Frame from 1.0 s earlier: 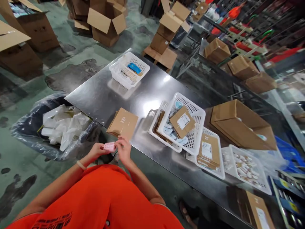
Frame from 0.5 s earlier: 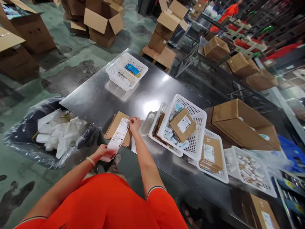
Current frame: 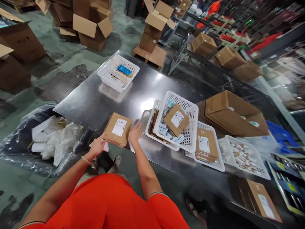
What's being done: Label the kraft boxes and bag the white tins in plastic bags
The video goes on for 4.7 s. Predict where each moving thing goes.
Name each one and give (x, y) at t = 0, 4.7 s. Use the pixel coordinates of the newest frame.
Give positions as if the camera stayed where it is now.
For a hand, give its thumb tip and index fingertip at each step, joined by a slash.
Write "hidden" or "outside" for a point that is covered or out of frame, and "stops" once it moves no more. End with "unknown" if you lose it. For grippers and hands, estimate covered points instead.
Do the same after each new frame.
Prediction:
right hand: (130, 127)/(133, 123) (106, 151)/(105, 152)

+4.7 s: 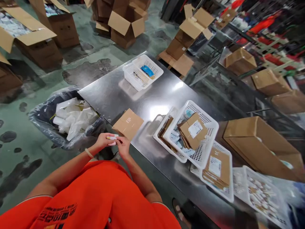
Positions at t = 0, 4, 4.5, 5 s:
strip of white shipping labels: (112, 139) (117, 140) (119, 138) (111, 138)
flat kraft box: hidden (134, 125) (203, 129) (203, 129)
left hand: (116, 143)/(114, 137) (120, 138)/(121, 135) (122, 141)/(121, 132) (113, 134)/(111, 127)
right hand: (114, 140)/(113, 141) (141, 133)/(142, 131) (171, 131)/(172, 133) (110, 136)/(113, 133)

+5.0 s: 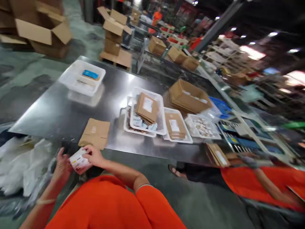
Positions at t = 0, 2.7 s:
right hand: (79, 157)/(81, 153) (85, 161)/(85, 157)

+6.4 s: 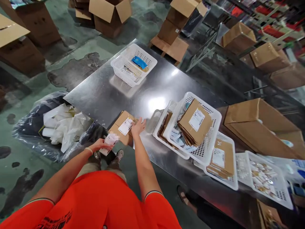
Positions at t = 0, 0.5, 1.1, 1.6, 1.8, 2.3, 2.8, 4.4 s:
strip of white shipping labels: (109, 144) (108, 141) (115, 144) (105, 146) (106, 148) (116, 142) (105, 145) (107, 148)
flat kraft box: (124, 127) (125, 128) (199, 122) (199, 122) (199, 122) (199, 122) (199, 122) hidden
right hand: (132, 122)/(136, 119) (134, 133)/(137, 130) (204, 125)/(208, 123) (108, 146)/(109, 140) (108, 143)/(109, 141) (127, 132)/(127, 133) (124, 124)/(131, 117) (110, 144)/(109, 139)

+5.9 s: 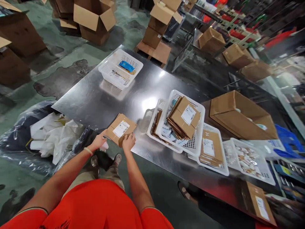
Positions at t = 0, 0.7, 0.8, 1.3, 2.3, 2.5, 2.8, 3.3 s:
strip of white shipping labels: (104, 146) (111, 141) (107, 141) (101, 151) (104, 147) (105, 146) (107, 144) (113, 135)
flat kraft box: (120, 129) (190, 116) (190, 116) (190, 116) (190, 116) (190, 116) (190, 116) hidden
flat kraft box: hidden (123, 128) (123, 128) (123, 128) (123, 128) (123, 128) (123, 128) (194, 108)
left hand: (109, 140)/(108, 131) (109, 142)/(111, 129) (105, 139)/(106, 129) (104, 152)/(103, 144) unknown
right hand: (129, 135)/(131, 132) (155, 126)/(159, 122) (113, 147)/(115, 141) (103, 146)/(104, 144) (120, 128)/(125, 121) (123, 130)/(124, 123) (127, 134)/(131, 130) (197, 118)/(207, 109)

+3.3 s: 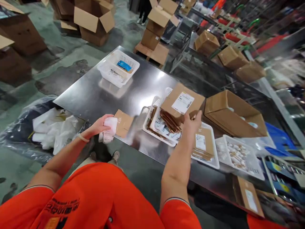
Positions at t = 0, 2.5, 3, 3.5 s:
strip of white shipping labels: (110, 127) (106, 139) (118, 136) (126, 153)
flat kraft box: (183, 103) (179, 110) hidden hidden
flat kraft box: (122, 123) (123, 121) (191, 106) (193, 116)
left hand: (112, 130)/(113, 118) (112, 133)/(112, 128) (121, 137)/(120, 127) (131, 143)/(133, 134)
right hand: (185, 111)/(193, 103) (126, 130)/(131, 125) (186, 114)/(197, 112) (121, 165)/(121, 159)

